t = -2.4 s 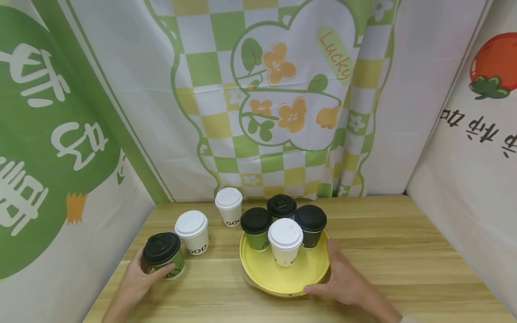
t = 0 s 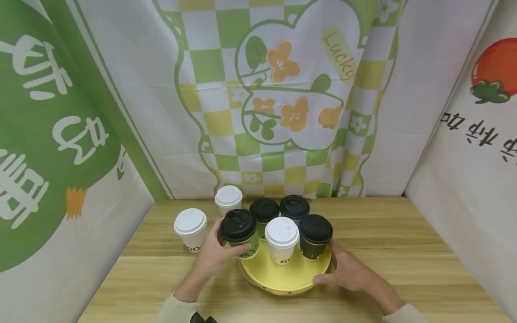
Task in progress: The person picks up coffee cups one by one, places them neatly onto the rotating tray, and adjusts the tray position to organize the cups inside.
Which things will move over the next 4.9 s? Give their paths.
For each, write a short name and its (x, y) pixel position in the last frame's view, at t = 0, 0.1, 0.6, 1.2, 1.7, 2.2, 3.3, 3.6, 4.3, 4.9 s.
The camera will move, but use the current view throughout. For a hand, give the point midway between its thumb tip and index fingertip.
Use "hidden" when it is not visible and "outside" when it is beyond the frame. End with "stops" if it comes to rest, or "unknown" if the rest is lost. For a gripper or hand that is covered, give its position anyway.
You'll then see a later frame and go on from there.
green cup with black lid: (241, 233) (243, 234) (247, 234) (249, 237) (250, 238) (264, 207) stops
white cup with white lid: (191, 229) (191, 229) (191, 229) (191, 229) (191, 229) (191, 229) (192, 229) (193, 228) (193, 229) (201, 232)
left hand: (236, 229) (238, 229) (242, 227) (245, 232) (245, 233) (229, 244) (184, 236) (187, 230) (188, 224) (196, 227)

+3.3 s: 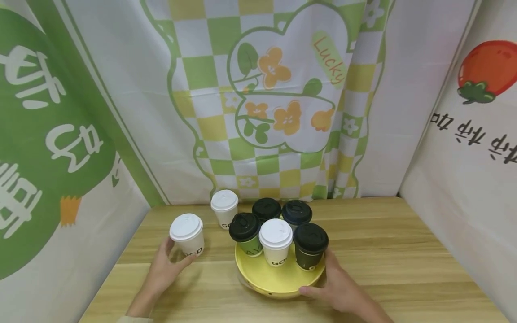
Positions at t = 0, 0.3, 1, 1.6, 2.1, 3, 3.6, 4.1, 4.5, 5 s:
white cup with white lid: (187, 234) (189, 233) (189, 233) (197, 237) (205, 235) (233, 226) (241, 231) (243, 235) stops
left hand: (180, 241) (183, 235) (184, 229) (192, 232) (199, 231) (226, 222) (234, 227) stops
right hand: (301, 258) (304, 254) (304, 255) (305, 262) (312, 254) (306, 255) stops

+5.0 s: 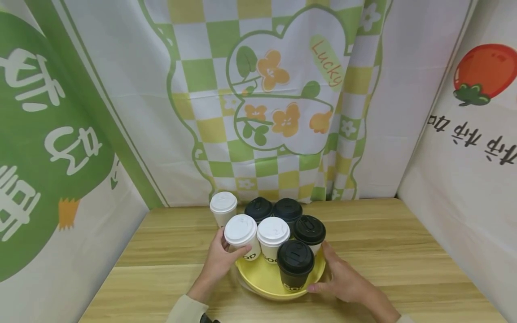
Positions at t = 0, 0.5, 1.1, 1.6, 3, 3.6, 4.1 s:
white cup with white lid: (242, 237) (244, 238) (249, 228) stops
white cup with white lid: (224, 207) (224, 207) (224, 207) (224, 207) (224, 209) (214, 219) (203, 228)
left hand: (236, 232) (237, 233) (210, 236) (207, 220) (217, 210) (208, 216) (199, 225)
right hand: (306, 257) (307, 257) (306, 257) (307, 259) (305, 262) (303, 268) (318, 259)

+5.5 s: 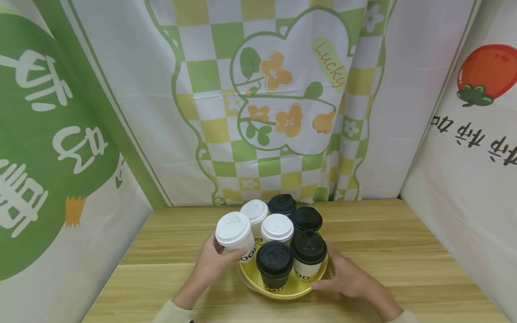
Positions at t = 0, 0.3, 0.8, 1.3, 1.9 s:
white cup with white lid: (236, 236) (240, 237) (244, 238) stops
left hand: (232, 234) (237, 234) (240, 236) stops

